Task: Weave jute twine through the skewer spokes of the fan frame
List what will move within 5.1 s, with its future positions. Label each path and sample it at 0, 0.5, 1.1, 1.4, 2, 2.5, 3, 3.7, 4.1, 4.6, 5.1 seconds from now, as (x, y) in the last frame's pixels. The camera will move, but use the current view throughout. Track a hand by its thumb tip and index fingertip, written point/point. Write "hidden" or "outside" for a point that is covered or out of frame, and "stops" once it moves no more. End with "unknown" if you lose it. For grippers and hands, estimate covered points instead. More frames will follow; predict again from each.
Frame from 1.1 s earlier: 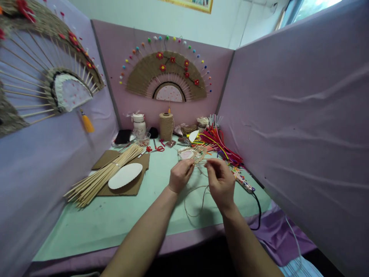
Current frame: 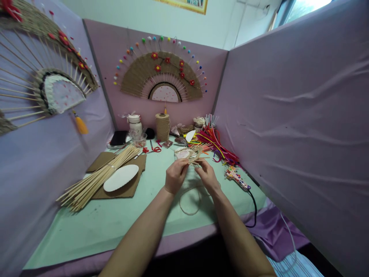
small fan frame with skewer spokes: (189, 155) (190, 156) (191, 155) (191, 155) (187, 150) (192, 155) (191, 159) (181, 153) (181, 153) (175, 151) (186, 156)
strand of jute twine: (190, 205) (190, 205) (190, 206) (190, 206) (190, 206) (190, 205) (189, 206) (188, 206) (189, 205) (196, 194) (190, 206)
left hand: (188, 165)/(190, 163) (188, 165)/(190, 163) (190, 164)/(193, 158) (192, 165)/(194, 161) (195, 166)/(193, 162) (190, 164)/(192, 165) (188, 160)/(192, 161) (185, 166)/(185, 162) (187, 167)/(187, 163) (183, 164)/(181, 161) (188, 172)/(189, 168)
right hand: (195, 167)/(192, 161) (194, 163)/(194, 163) (196, 163)/(198, 162) (197, 163)/(199, 162) (199, 163)/(200, 162) (201, 163)/(201, 163) (198, 169)/(196, 168) (197, 170)/(196, 169) (199, 168)/(199, 170) (208, 165)/(210, 164) (201, 160)/(200, 160)

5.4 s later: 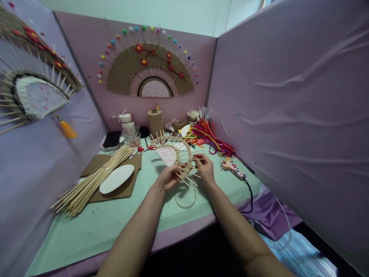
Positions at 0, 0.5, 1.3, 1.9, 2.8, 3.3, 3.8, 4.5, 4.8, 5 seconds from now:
small fan frame with skewer spokes: (174, 154) (175, 154) (178, 154) (175, 154) (179, 156) (173, 151) (178, 154) (180, 153) (183, 154) (182, 155)
strand of jute twine: (187, 200) (188, 198) (189, 199) (202, 186) (194, 197) (197, 191) (200, 189) (212, 189) (218, 194) (207, 203)
left hand: (182, 171)/(186, 165) (181, 172)/(186, 164) (179, 172)/(184, 167) (178, 172)/(184, 164) (179, 176)/(188, 160) (176, 176)/(187, 154) (173, 174)/(188, 163) (175, 172)/(191, 163) (177, 173)/(193, 167) (176, 174)/(192, 167)
right hand: (194, 157)/(194, 156) (197, 158)/(198, 157) (199, 158)/(202, 157) (210, 159)/(211, 154) (198, 154)/(198, 154) (200, 154)/(200, 157) (200, 156)/(201, 160) (215, 152)/(214, 153) (216, 152)/(216, 154) (212, 151)/(212, 153)

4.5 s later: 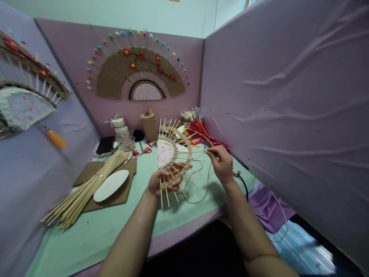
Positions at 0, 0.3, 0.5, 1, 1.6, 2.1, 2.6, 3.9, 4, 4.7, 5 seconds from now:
small fan frame with skewer spokes: (172, 155) (176, 156) (175, 157) (178, 159) (178, 160) (178, 160) (181, 166) (168, 168) stops
strand of jute twine: (206, 189) (212, 193) (202, 203) (198, 202) (197, 202) (195, 199) (193, 197) (199, 166) (199, 167) (184, 176) (186, 176)
left hand: (169, 174)/(184, 165) (170, 176)/(187, 168) (170, 176)/(186, 168) (172, 178)/(188, 168) (170, 173)/(185, 170) (168, 170)/(180, 169) (176, 165)/(179, 170) (172, 153)/(173, 154) stops
right hand: (208, 152)/(207, 153) (208, 152)/(208, 154) (204, 151)/(205, 153) (198, 151)/(200, 155) (200, 151)/(202, 149) (198, 152)/(195, 149) (197, 148)/(194, 148) (178, 153)/(178, 152) (178, 153)/(178, 152) (184, 152)/(183, 153) (188, 149)/(187, 151)

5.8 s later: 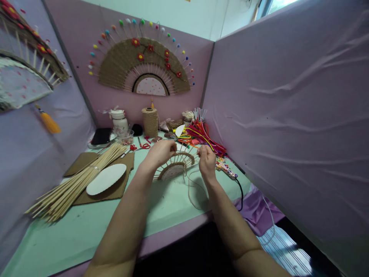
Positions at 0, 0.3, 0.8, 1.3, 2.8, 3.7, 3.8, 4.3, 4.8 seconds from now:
strand of jute twine: (190, 189) (194, 187) (190, 191) (191, 198) (192, 204) (192, 200) stops
left hand: (175, 152)/(175, 153) (175, 153)/(175, 154) (175, 152)/(175, 153) (176, 153)/(176, 154) (178, 148)/(182, 135) (178, 153)/(186, 136) stops
right hand: (204, 145)/(200, 154) (218, 146)/(222, 142) (182, 165)/(184, 165) (187, 140)/(188, 144) (185, 157)/(180, 155) (192, 156)/(196, 152) (192, 156)/(196, 152) (200, 143)/(202, 140) (197, 157)/(198, 155)

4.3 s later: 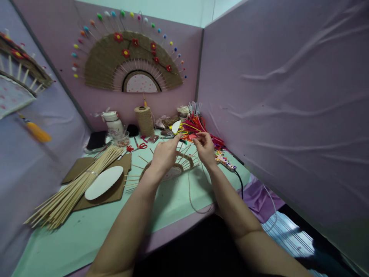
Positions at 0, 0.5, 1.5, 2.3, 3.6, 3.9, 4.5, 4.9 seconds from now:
small fan frame with skewer spokes: (168, 165) (168, 166) (173, 155) stops
strand of jute twine: (190, 195) (190, 196) (191, 189) (192, 189) (193, 189) (195, 185) (194, 183) (194, 182)
left hand: (175, 150)/(180, 134) (174, 150)/(180, 134) (167, 136)/(166, 122) (179, 145)/(186, 144) (183, 142)/(185, 136) (184, 143)/(187, 137) (179, 139)/(180, 133) (177, 135)/(175, 127)
right hand: (194, 139)/(196, 135) (193, 153)/(194, 151) (198, 141)/(199, 136) (199, 143)/(200, 145) (210, 141)/(215, 135) (207, 136)/(211, 131) (202, 153)/(208, 155) (200, 153)/(197, 154)

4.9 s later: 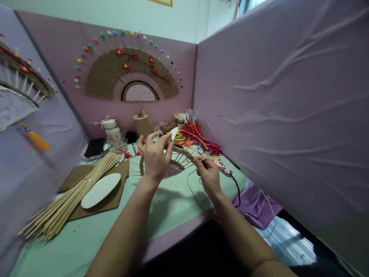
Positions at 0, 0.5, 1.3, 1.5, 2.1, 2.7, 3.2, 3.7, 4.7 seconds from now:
small fan frame with skewer spokes: (170, 162) (170, 159) (166, 157) (166, 157) (167, 156) (166, 156) (171, 154) (176, 158) (188, 160)
strand of jute twine: (191, 188) (192, 188) (192, 189) (192, 190) (195, 197) (192, 191) (191, 191) (192, 193) (191, 194)
left hand: (173, 142)/(171, 135) (183, 148)/(185, 135) (182, 152)/(185, 145) (182, 152)/(185, 146) (184, 153)/(187, 150) (181, 146)/(182, 145) (182, 146)/(183, 138) (194, 166)/(199, 145) (195, 159)/(208, 152)
right hand: (195, 159)/(193, 160) (197, 156)/(196, 157) (201, 158)/(205, 154) (205, 158)/(209, 154) (212, 153)/(214, 152) (197, 160)/(197, 157) (197, 163)/(194, 164) (201, 158)/(198, 160) (204, 155)/(206, 158)

